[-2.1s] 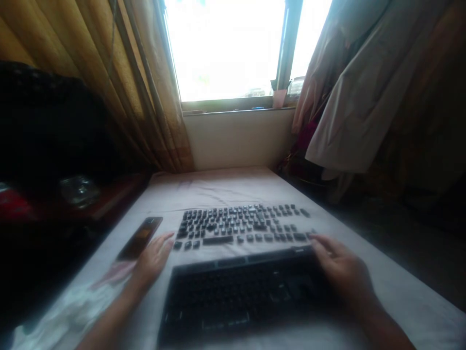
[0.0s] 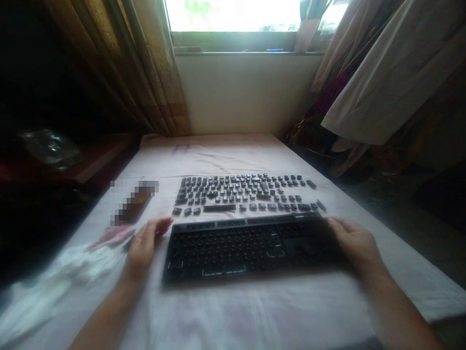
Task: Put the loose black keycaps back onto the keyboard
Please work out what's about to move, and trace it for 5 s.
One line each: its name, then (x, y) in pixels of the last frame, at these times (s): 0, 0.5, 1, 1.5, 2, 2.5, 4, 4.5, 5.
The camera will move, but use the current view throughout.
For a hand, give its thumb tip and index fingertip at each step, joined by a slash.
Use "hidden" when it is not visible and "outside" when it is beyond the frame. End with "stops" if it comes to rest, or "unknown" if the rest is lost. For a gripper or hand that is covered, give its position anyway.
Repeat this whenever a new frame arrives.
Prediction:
black keyboard: (253, 248) (253, 247) (263, 246) stops
small black keycap: (177, 211) (177, 211) (177, 211) (178, 213) (172, 217) (178, 265) (176, 277) stops
left hand: (155, 219)/(170, 220) (163, 221)/(176, 222) (163, 220)/(168, 215) (175, 215)/(179, 210) (171, 221)/(171, 217) (170, 268)/(176, 260) (167, 278)/(159, 280) (169, 279)/(161, 279) (168, 278)/(165, 275)
right hand: (328, 221)/(324, 221) (322, 218)/(324, 220) (245, 217)/(240, 218) (241, 234)/(235, 237) (230, 251)/(223, 256) (195, 268)/(185, 264) (177, 277)/(174, 275) stops

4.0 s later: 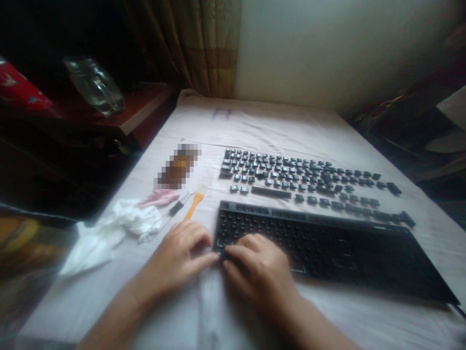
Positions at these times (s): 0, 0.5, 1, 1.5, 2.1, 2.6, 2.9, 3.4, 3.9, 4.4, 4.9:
left hand: (216, 254)/(207, 252) (217, 255)/(209, 253) (216, 254)/(213, 250) (217, 252)/(212, 253) (216, 253)/(211, 252) (214, 253)/(211, 252) (214, 253)/(212, 251) (212, 254)/(211, 251) (211, 260)/(218, 252) (224, 189)/(223, 187) (230, 191)/(229, 188)
right hand: (229, 257)/(225, 254) (229, 257)/(225, 254) (228, 255)/(224, 254) (237, 263)/(225, 258) (235, 261)/(225, 260) (234, 260)/(227, 264) (234, 261)/(226, 263) (248, 266)/(243, 268) (265, 259)/(256, 265) (270, 258)/(264, 267) (279, 254)/(272, 259)

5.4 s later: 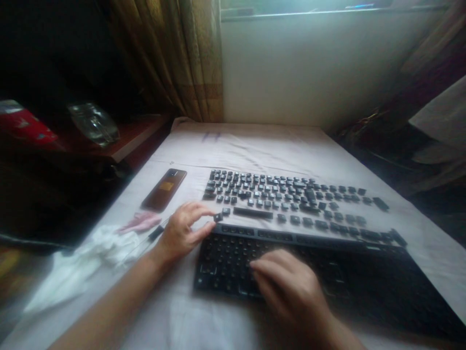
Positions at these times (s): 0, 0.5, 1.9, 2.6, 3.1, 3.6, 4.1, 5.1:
small black keycap: (218, 217) (230, 268) (215, 284) (219, 281) (219, 280) (218, 282) (218, 284) (214, 284)
left hand: (211, 222)/(216, 216) (220, 270)/(227, 264) (206, 278)/(213, 244) (212, 279)/(217, 236) (213, 278)/(218, 236) (213, 278)/(218, 235) (212, 278)/(218, 235) (208, 262)/(210, 229)
right hand: (261, 267)/(251, 268) (243, 276)/(238, 262) (222, 285)/(220, 284) (228, 285)/(222, 283) (227, 286)/(222, 283) (226, 286)/(222, 289) (227, 287)/(221, 288) (235, 300)/(226, 305)

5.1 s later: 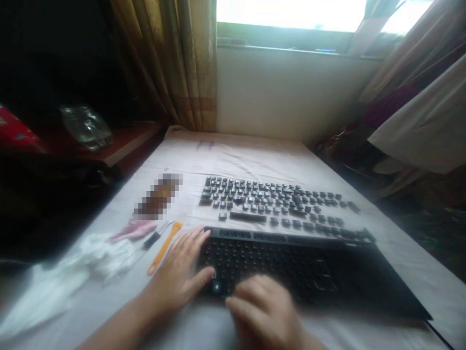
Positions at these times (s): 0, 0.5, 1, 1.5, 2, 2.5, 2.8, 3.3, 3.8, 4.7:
small black keycap: (223, 216) (223, 216) (223, 216) (223, 216) (224, 216) (240, 265) (233, 290) stops
left hand: (208, 267)/(209, 233) (204, 219)/(207, 217) (208, 225)/(209, 226) (206, 225)/(209, 226) (207, 225)/(209, 228) (220, 256)/(223, 247) (227, 293)/(232, 279) (228, 291)/(230, 289) stops
right hand: (239, 300)/(230, 307) (243, 232)/(239, 235) (229, 224)/(232, 228) (227, 216)/(226, 211) (224, 216)/(224, 214) (242, 269)/(236, 262) (241, 288)/(238, 287) (235, 288)/(234, 288) (236, 289)/(232, 287) (242, 295)/(234, 296)

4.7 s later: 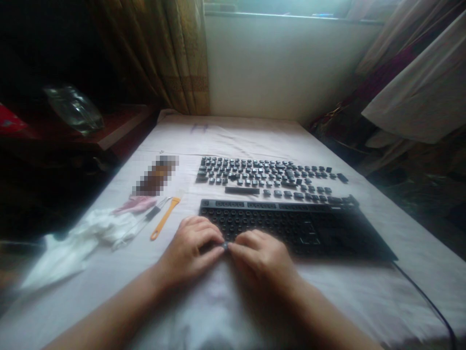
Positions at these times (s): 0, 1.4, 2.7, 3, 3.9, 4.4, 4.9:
long black spacebar keycap: (242, 191) (242, 191) (242, 190) (241, 189) (241, 190) (249, 215) (253, 246)
left hand: (222, 246)/(223, 245) (218, 244)/(221, 246) (217, 243)/(221, 245) (217, 243)/(221, 245) (219, 243)/(222, 244) (219, 242)/(223, 240) (228, 254)/(240, 246)
right hand: (235, 249)/(229, 252) (236, 246)/(237, 259) (254, 195)/(250, 192) (254, 194)/(250, 190) (250, 195)/(248, 192) (263, 224)/(259, 217) (269, 252)/(263, 245)

